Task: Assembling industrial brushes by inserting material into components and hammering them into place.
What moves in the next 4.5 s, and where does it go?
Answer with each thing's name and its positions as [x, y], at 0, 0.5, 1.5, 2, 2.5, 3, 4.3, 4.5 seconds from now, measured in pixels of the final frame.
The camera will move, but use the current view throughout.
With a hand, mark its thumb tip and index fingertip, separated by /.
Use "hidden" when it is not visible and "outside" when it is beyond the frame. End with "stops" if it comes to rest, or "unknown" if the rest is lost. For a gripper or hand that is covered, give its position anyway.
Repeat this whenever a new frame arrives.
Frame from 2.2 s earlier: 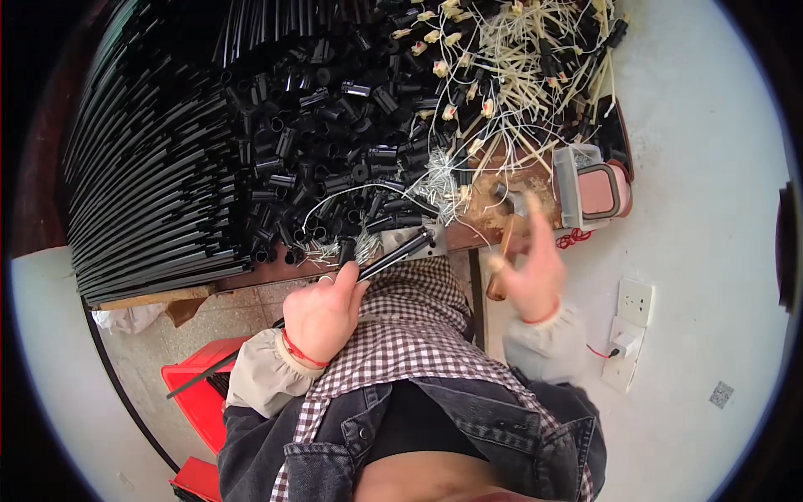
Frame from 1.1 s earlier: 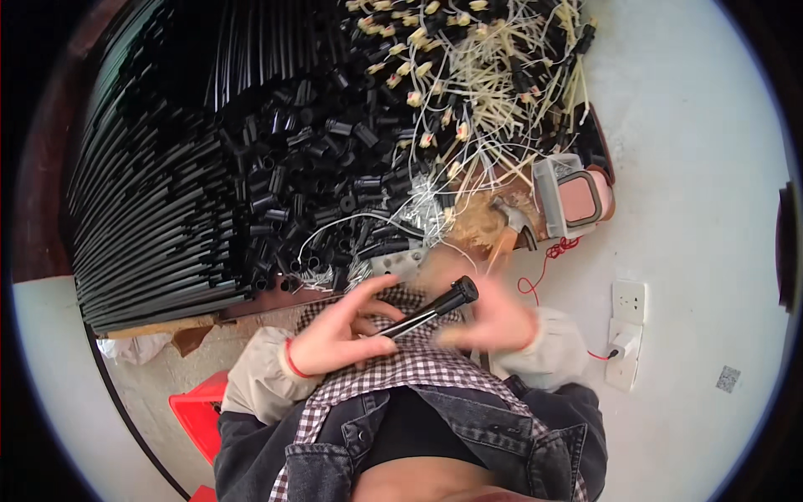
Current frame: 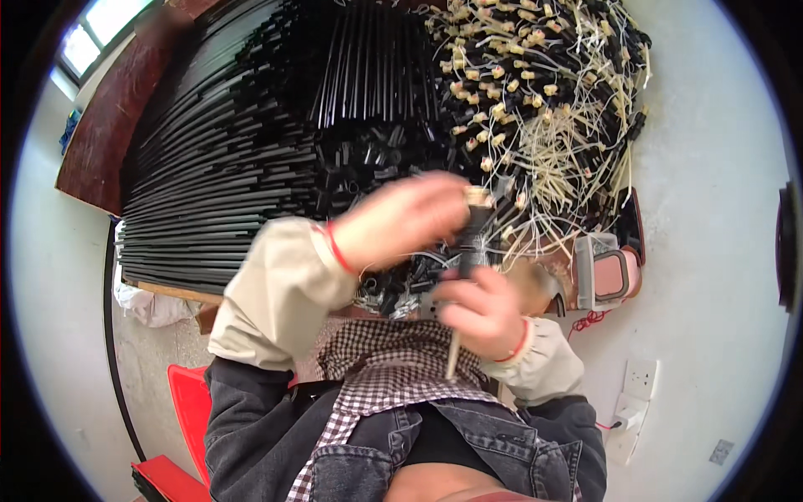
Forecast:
long black tube: hidden hidden hidden [219, 232] [258, 283] [331, 338] [350, 347] [377, 371]
cream plastic strip with black sleeve and cord: [469, 251] [329, 313] [392, 358] [392, 360] [506, 313] [437, 324] hidden hidden
black plastic end cap: hidden hidden hidden hidden hidden hidden [472, 292] [503, 344]
left hand: [458, 211]/[471, 198] [349, 331]/[366, 296] [414, 379]/[409, 339] [221, 241]/[218, 223] [309, 293]/[326, 273] [389, 343]/[405, 306] [391, 348]/[382, 341] [416, 376]/[400, 370]
right hand: [441, 313]/[429, 302] [614, 256]/[604, 268] [424, 335]/[425, 322] [444, 367]/[429, 351] [561, 345]/[559, 317] [458, 326]/[453, 303] [459, 287]/[463, 273] [472, 348]/[484, 330]

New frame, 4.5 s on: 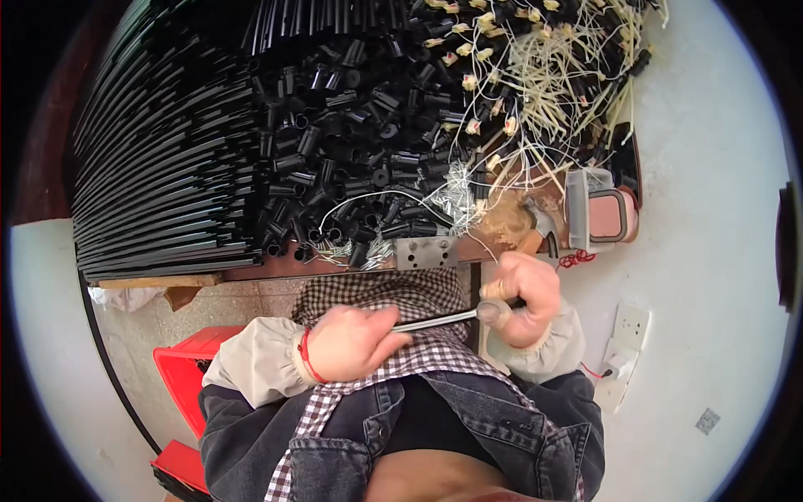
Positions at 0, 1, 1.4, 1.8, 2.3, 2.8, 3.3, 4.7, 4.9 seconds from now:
long black tube: [358, 334] [325, 299] [316, 299] [319, 299] [316, 301] [317, 303] [319, 301] [479, 227] [437, 160]
black plastic end cap: [504, 306] [435, 249] [433, 250] [436, 249] [434, 250] [436, 249] [434, 249] [636, 147] [566, 36]
left hand: [402, 337]/[383, 331] [370, 282]/[364, 274] [371, 280]/[364, 273] [372, 281]/[366, 273] [371, 281]/[365, 273] [370, 283]/[365, 272] [370, 280]/[366, 269] [347, 316]/[349, 294] [317, 326]/[319, 320]
right hand: [468, 310]/[482, 289] [478, 213]/[471, 204] [466, 236]/[452, 224] [461, 201]/[454, 189] [472, 239]/[469, 230] [461, 248]/[458, 238] [477, 226]/[488, 184] [602, 166]/[551, 173] [595, 129]/[610, 131]

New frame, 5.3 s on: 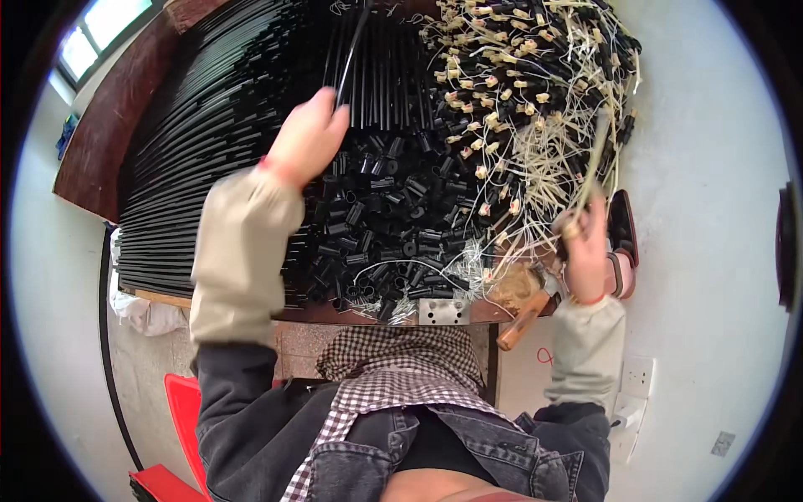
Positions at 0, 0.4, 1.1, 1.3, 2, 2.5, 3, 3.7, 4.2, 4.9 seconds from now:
long black tube: hidden hidden hidden hidden hidden hidden [220, 228] [316, 343] [351, 354] [348, 358]
cream plastic strip with black sleeve and cord: [595, 157] [454, 270] [396, 314] [375, 330] [400, 390] [384, 372] [382, 368] [443, 316] [430, 328] hidden
left hand: [335, 117]/[334, 118] [465, 217]/[479, 215] [385, 325]/[407, 285] [395, 329]/[410, 306] [411, 384]/[398, 373] [407, 396]/[396, 380] [224, 231]/[227, 215] [360, 345]/[391, 313] [408, 348]/[423, 314] [373, 355]/[371, 341]
right hand: [567, 222]/[569, 192] [441, 297]/[428, 282] [398, 339]/[402, 338] [419, 329]/[426, 330] [420, 337]/[432, 339] [404, 378]/[387, 362] [427, 378]/[420, 354] [497, 312]/[486, 289] [434, 337]/[434, 318] [454, 232]/[444, 218]

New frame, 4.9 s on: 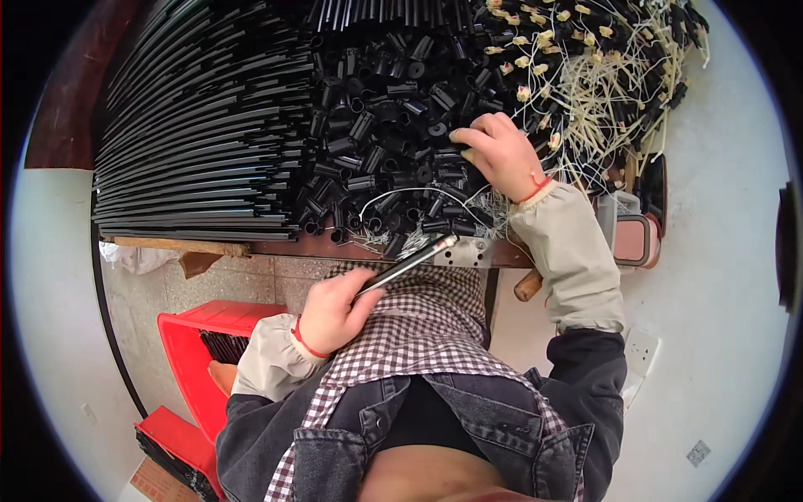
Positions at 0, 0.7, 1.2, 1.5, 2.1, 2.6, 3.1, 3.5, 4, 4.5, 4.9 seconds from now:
claw hammer with wooden handle: [534, 280] [534, 280] [534, 280] [534, 280] [534, 280] [561, 270] [567, 276] [558, 272] stops
long black tube: [345, 301] [370, 320] [349, 288] [343, 281] [342, 281] [345, 275] [339, 266] [417, 293] [359, 23] hidden hidden
cream plastic strip with black sleeve and cord: hidden hidden hidden hidden hidden hidden hidden hidden [617, 117] [609, 149] [387, 214]
black plastic end cap: [462, 146] [486, 299] [458, 254] [463, 247] [461, 243] [466, 249] [466, 244] [521, 245] outside hidden hidden
left hand: [374, 298]/[372, 280] [414, 317]/[401, 308] [395, 282]/[384, 277] [394, 275]/[390, 266] [391, 272]/[387, 265] [399, 267]/[390, 260] [394, 266]/[390, 253] [407, 322]/[425, 273] [329, 96]/[351, 109] [474, 55]/[458, 33] [318, 144]/[369, 114]
right hand: [474, 156]/[465, 140] [472, 289]/[482, 272] [494, 206]/[499, 193] [509, 242]/[507, 238] [473, 248]/[476, 227] [538, 288]/[553, 267] [547, 290]/[549, 278] [447, 322]/[438, 292] [618, 134]/[619, 119] [550, 285]/[550, 263] [425, 323]/[408, 300]

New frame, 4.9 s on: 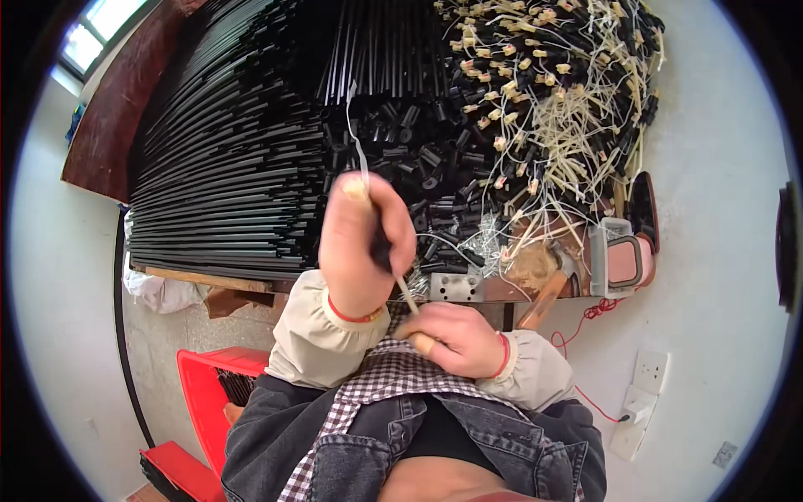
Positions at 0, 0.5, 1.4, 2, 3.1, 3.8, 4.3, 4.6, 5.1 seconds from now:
long black tube: hidden hidden hidden hidden [338, 311] [375, 345] [350, 337] [381, 352] [358, 331]
cream plastic strip with black sleeve and cord: [381, 248] [338, 294] [380, 339] [381, 364] [453, 300] hidden hidden hidden hidden
black plastic end cap: hidden hidden hidden hidden hidden hidden [476, 230] [503, 319] [459, 303]
left hand: [326, 192]/[360, 170] [362, 318]/[362, 293] [400, 343]/[400, 332] [263, 198]/[264, 176] [397, 313]/[426, 281] [417, 327]/[417, 308] [386, 324]/[382, 323] [420, 348]/[404, 344] [398, 326]/[384, 324]
right hand: [422, 348]/[407, 328] [605, 244]/[600, 268] [418, 329]/[430, 329] [429, 376]/[408, 363] [484, 304]/[483, 282] [465, 335]/[472, 308] [468, 237]/[466, 225] [483, 313]/[486, 303] [480, 246]/[482, 239]

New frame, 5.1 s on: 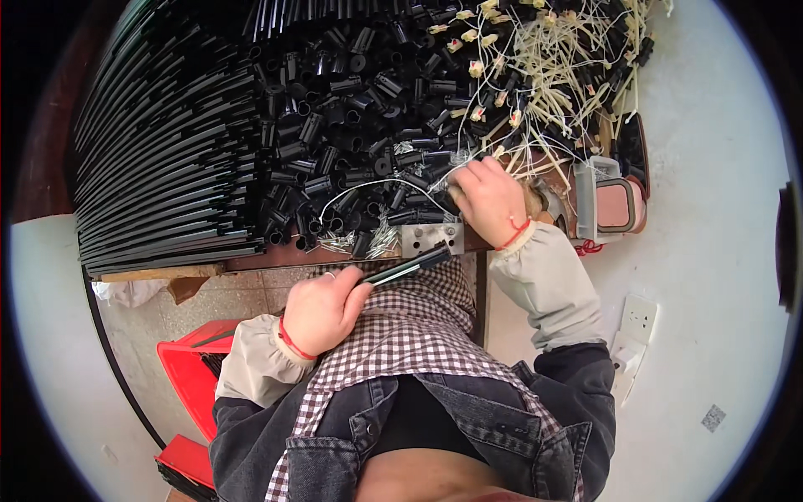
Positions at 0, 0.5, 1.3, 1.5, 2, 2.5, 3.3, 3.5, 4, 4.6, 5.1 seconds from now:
claw hammer with wooden handle: [537, 211] [537, 211] [537, 211] [537, 211] [537, 211] [547, 238] [552, 259] [491, 268] [526, 242] stops
long black tube: [326, 301] [321, 288] [315, 292] [315, 295] [319, 302] [326, 286] [312, 280] [308, 278] [414, 309] outside hidden
cream plastic strip with black sleeve and cord: hidden hidden hidden hidden hidden hidden hidden hidden hidden [491, 92] [452, 220]
black plastic end cap: [435, 256] [434, 235] [435, 237] [435, 237] [435, 238] [440, 236] [434, 235] [433, 235] [486, 288] hidden hidden
left hand: [370, 290]/[354, 289] [368, 270]/[357, 267] [371, 269]/[354, 271] [376, 272]/[358, 273] [377, 275]/[359, 277] [372, 271]/[360, 266] [365, 267]/[352, 261] [367, 263]/[354, 257] [413, 302]/[424, 280] [244, 39]/[249, 55] [324, 336]/[329, 328]
right hand: [455, 187]/[456, 179] [479, 215]/[474, 208] [462, 231]/[453, 221] [462, 235]/[453, 223] [453, 243]/[448, 227] [528, 257]/[552, 232] [545, 278]/[533, 262] [503, 279]/[514, 249] [452, 293]/[453, 266] [504, 106]/[497, 89] [470, 214]/[455, 196]

